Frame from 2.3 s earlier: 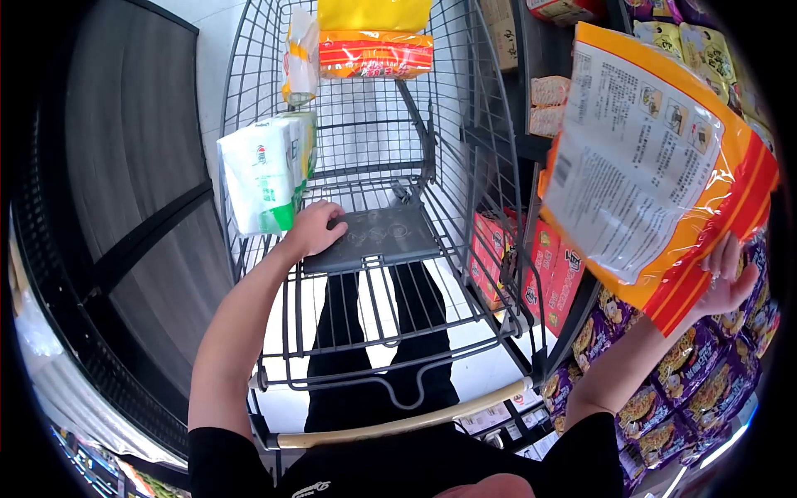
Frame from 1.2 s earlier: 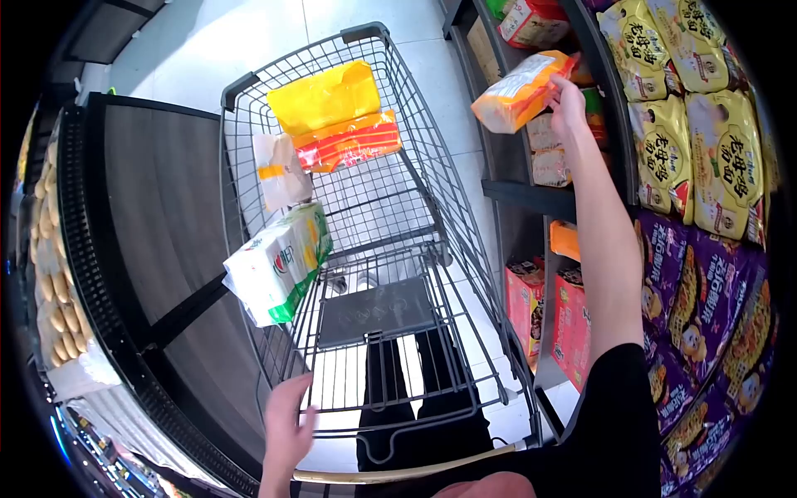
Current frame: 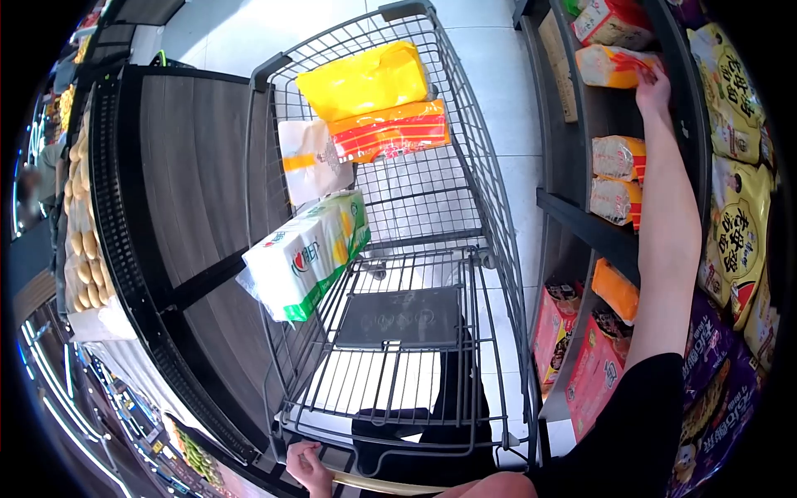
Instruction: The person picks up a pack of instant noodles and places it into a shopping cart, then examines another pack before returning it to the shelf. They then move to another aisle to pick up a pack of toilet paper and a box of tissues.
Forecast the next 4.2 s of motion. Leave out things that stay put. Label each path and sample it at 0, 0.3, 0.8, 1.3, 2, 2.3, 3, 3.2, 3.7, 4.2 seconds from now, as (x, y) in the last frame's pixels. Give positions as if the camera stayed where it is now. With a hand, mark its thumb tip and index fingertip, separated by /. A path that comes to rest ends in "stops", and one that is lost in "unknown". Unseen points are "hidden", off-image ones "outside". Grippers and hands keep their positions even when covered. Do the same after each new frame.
shopping cart: (396, 249) (389, 257) (386, 270) (375, 275) (382, 275) (394, 269) (389, 259) (386, 256) (388, 257) (386, 274)
orange and red noodle pack: (390, 132) (390, 132) (390, 132) (388, 144) (389, 250) (581, 365) (590, 109) (602, 119) (623, 108) (625, 115)
white and yellow flour bag: (313, 161) (313, 161) (313, 161) (313, 161) (313, 161) (313, 161) (313, 161) (313, 161) (313, 161) (388, 173)
left hand: (304, 447)/(311, 448) (306, 448)/(312, 448) (303, 456)/(307, 455) (294, 461)/(302, 460) (308, 462)/(315, 462) (307, 456)/(312, 458) (292, 448)/(298, 450) (291, 449)/(298, 451) (294, 449)/(302, 450) (333, 482)/(330, 479)
right hand: (650, 62)/(653, 59) (638, 75)/(638, 71) (383, 159)/(386, 148) (392, 159)/(388, 144) (352, 261)/(369, 260) unknown

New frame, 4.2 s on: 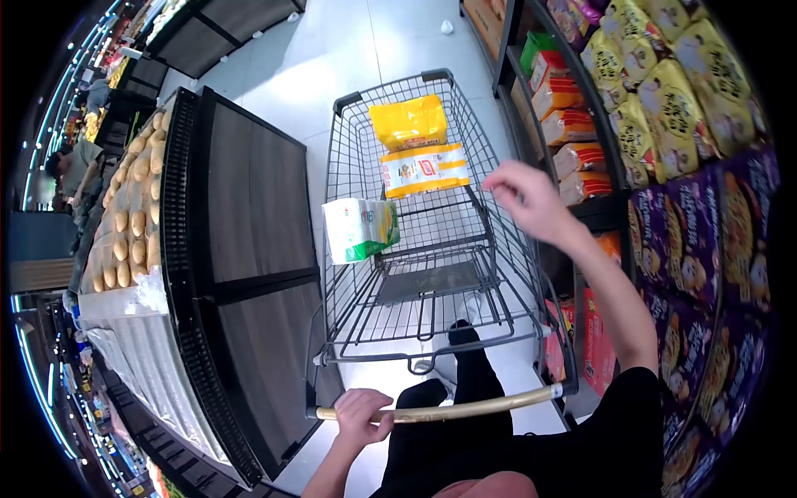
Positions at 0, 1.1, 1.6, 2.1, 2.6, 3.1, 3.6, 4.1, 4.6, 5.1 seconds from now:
shopping cart: (423, 243) (378, 320) (394, 334) (392, 338) (361, 284) (319, 208) (303, 143) (311, 81) (319, 46) (308, 12)
white and yellow flour bag: (425, 171) (413, 196) (415, 192) (415, 192) (400, 164) (381, 130) (369, 102) (363, 70) (359, 47) (353, 24)
left hand: (390, 409)/(388, 403) (410, 410)/(394, 394) (417, 401)/(397, 389) (414, 397)/(394, 387) (398, 359)/(376, 348) (363, 297)/(344, 284) (333, 233)/(316, 224) (310, 167)/(295, 163) (313, 108)/(299, 106) (315, 57)/(302, 55)
right hand: (498, 192)/(489, 187) (463, 400)/(465, 381) (473, 392)/(468, 376) (470, 391)/(468, 377) (453, 351)/(452, 337) (417, 284)/(419, 273) (386, 216)/(387, 208) (285, 135)/(272, 100) unknown

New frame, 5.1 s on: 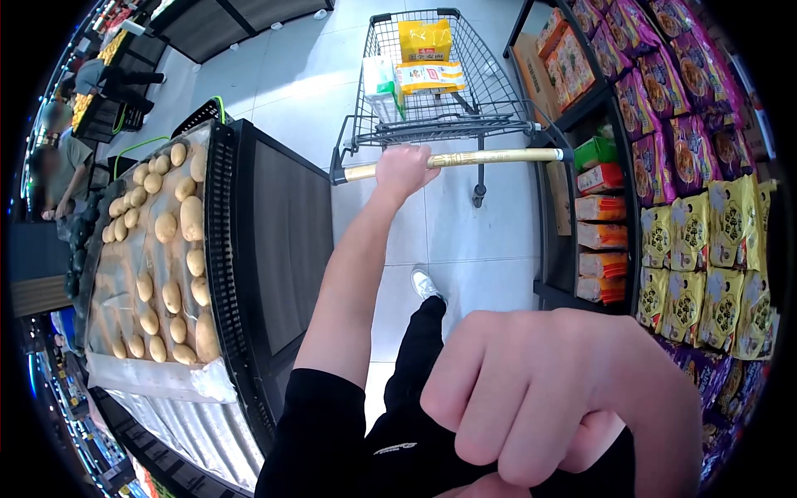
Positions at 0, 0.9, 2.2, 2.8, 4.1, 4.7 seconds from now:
shopping cart: (433, 100) (430, 34) outside outside outside outside
white and yellow flour bag: (431, 78) (433, 20) outside outside outside outside
left hand: (435, 171)/(420, 163) (423, 84)/(410, 79) outside outside outside outside
right hand: outside (495, 49)/(501, 53) outside outside outside outside

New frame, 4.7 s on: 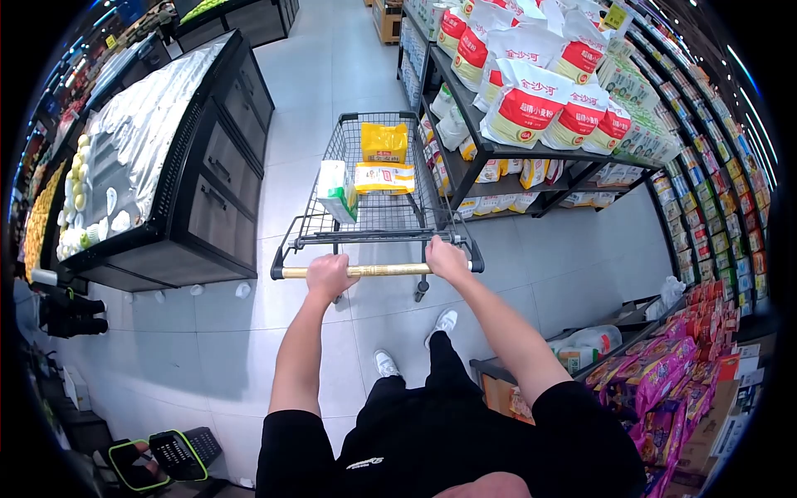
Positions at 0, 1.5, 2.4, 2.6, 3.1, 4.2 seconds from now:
shopping cart: (380, 199) (394, 220) stops
white and yellow flour bag: (385, 178) (387, 173) (383, 183) (381, 181) (391, 163) (573, 217)
left hand: (354, 273)/(342, 271) (419, 219)/(414, 219) (426, 239)/(416, 238) (425, 238)/(416, 238) (392, 225)/(396, 232) (554, 194)/(560, 212)
right hand: (432, 249)/(434, 251) (419, 207)/(420, 206) (409, 183)/(410, 186) (408, 185)/(409, 188) (402, 163)/(404, 161) (565, 198)/(569, 198)

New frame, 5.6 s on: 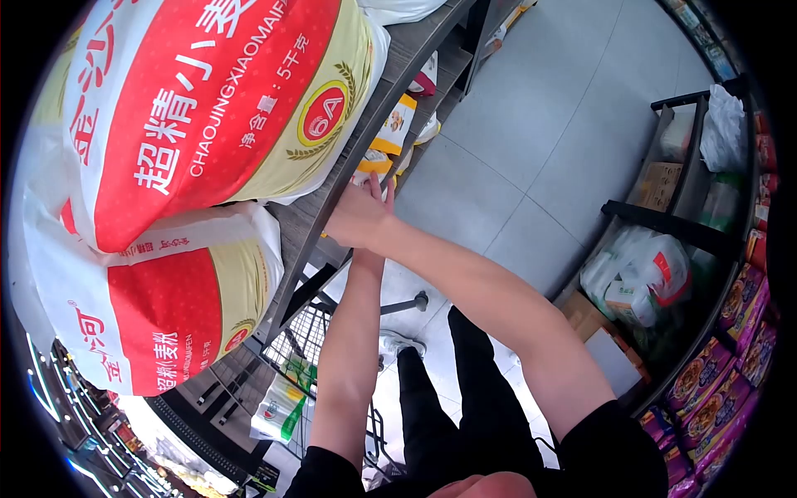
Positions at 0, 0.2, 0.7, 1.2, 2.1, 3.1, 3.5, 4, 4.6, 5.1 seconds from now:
shopping cart: (318, 373) (318, 373) (318, 373) (318, 373) (287, 371) (227, 345) (207, 328) (187, 306) (173, 289) (186, 306)
left hand: (346, 192)/(351, 171) (348, 186)/(347, 168) (414, 299)/(424, 274) outside outside (264, 468)/(261, 475) (235, 451)/(232, 458) (202, 427)/(199, 434) (180, 408)/(177, 414) (204, 431)/(200, 436)
right hand: (347, 222)/(334, 207) (345, 220)/(332, 201) (425, 325)/(426, 318) (381, 423)/(377, 414) (379, 480)/(379, 476) (259, 433)/(257, 428) (223, 411)/(222, 405) (189, 384)/(188, 380) (175, 367)/(173, 363) (198, 394)/(197, 390)

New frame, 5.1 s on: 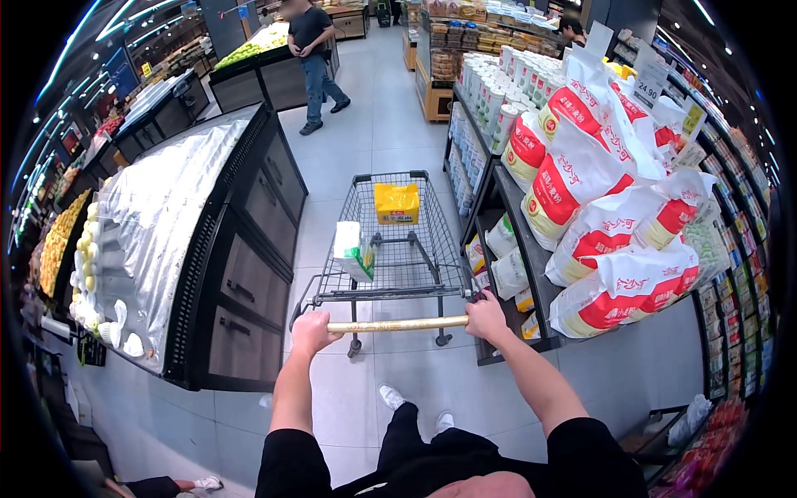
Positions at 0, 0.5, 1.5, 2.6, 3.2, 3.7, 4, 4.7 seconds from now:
shopping cart: (392, 253) (403, 313) (382, 454) outside outside outside outside (606, 491)
left hand: (340, 331)/(324, 327) (342, 400)/(326, 399) outside outside outside outside (433, 495)/(436, 487) (539, 460)/(545, 452)
right hand: (471, 321)/(472, 318) (479, 382)/(478, 374) (498, 472)/(499, 469) outside outside outside outside outside

